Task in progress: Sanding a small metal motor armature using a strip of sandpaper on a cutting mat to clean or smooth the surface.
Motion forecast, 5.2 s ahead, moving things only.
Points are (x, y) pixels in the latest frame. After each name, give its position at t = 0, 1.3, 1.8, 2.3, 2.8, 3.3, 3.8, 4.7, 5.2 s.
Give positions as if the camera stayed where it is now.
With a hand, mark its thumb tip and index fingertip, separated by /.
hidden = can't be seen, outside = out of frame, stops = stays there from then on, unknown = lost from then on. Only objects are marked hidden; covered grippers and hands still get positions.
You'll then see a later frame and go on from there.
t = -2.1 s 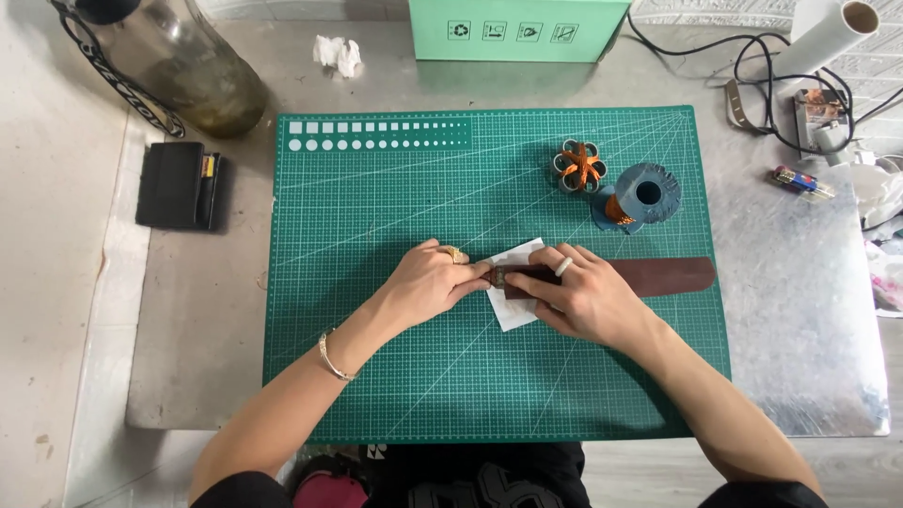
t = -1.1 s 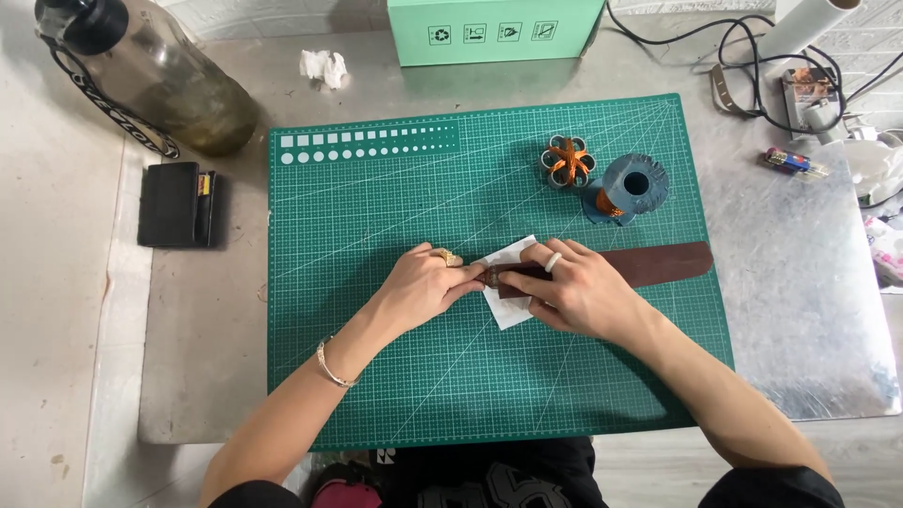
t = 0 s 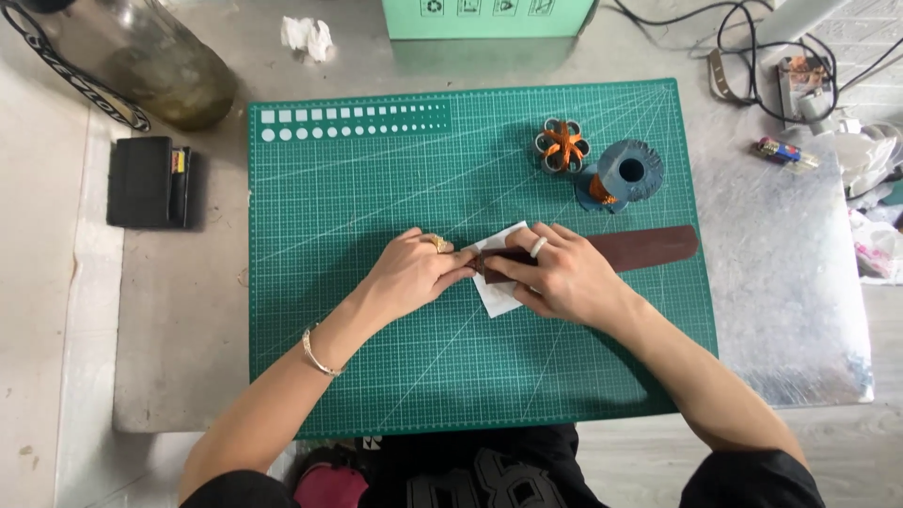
reddish-brown sandpaper strip: (591, 253) (588, 254) (627, 267) (605, 267) (606, 258) (601, 257) (593, 255) (597, 261) (603, 267)
small metal motor armature: (480, 262) (479, 264) (500, 263) (491, 264) stops
right hand: (514, 278)/(492, 265) (515, 279)/(495, 267) (559, 279)/(534, 267) (535, 279)/(513, 266) (534, 279)/(513, 262) (527, 278)/(505, 261) (520, 277)/(498, 259) (520, 282)/(501, 262) (527, 286)/(505, 266)

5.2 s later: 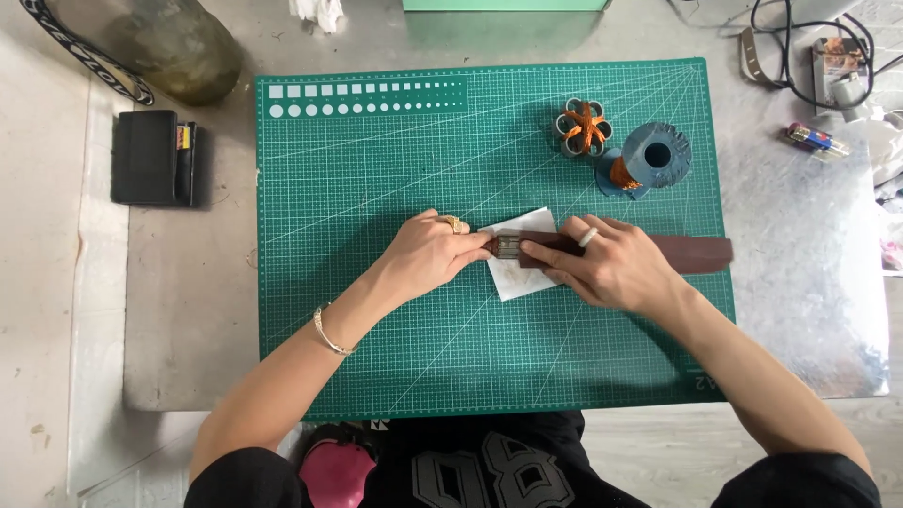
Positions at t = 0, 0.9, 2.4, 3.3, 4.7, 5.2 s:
reddish-brown sandpaper strip: (626, 253) (616, 248) (643, 244) (609, 260) (614, 247) (615, 247)
right hand: (546, 271)/(524, 250) (539, 272)/(518, 255) (584, 247)/(561, 224) (541, 267)/(528, 230) (540, 252)/(516, 247) (535, 254)/(516, 248)

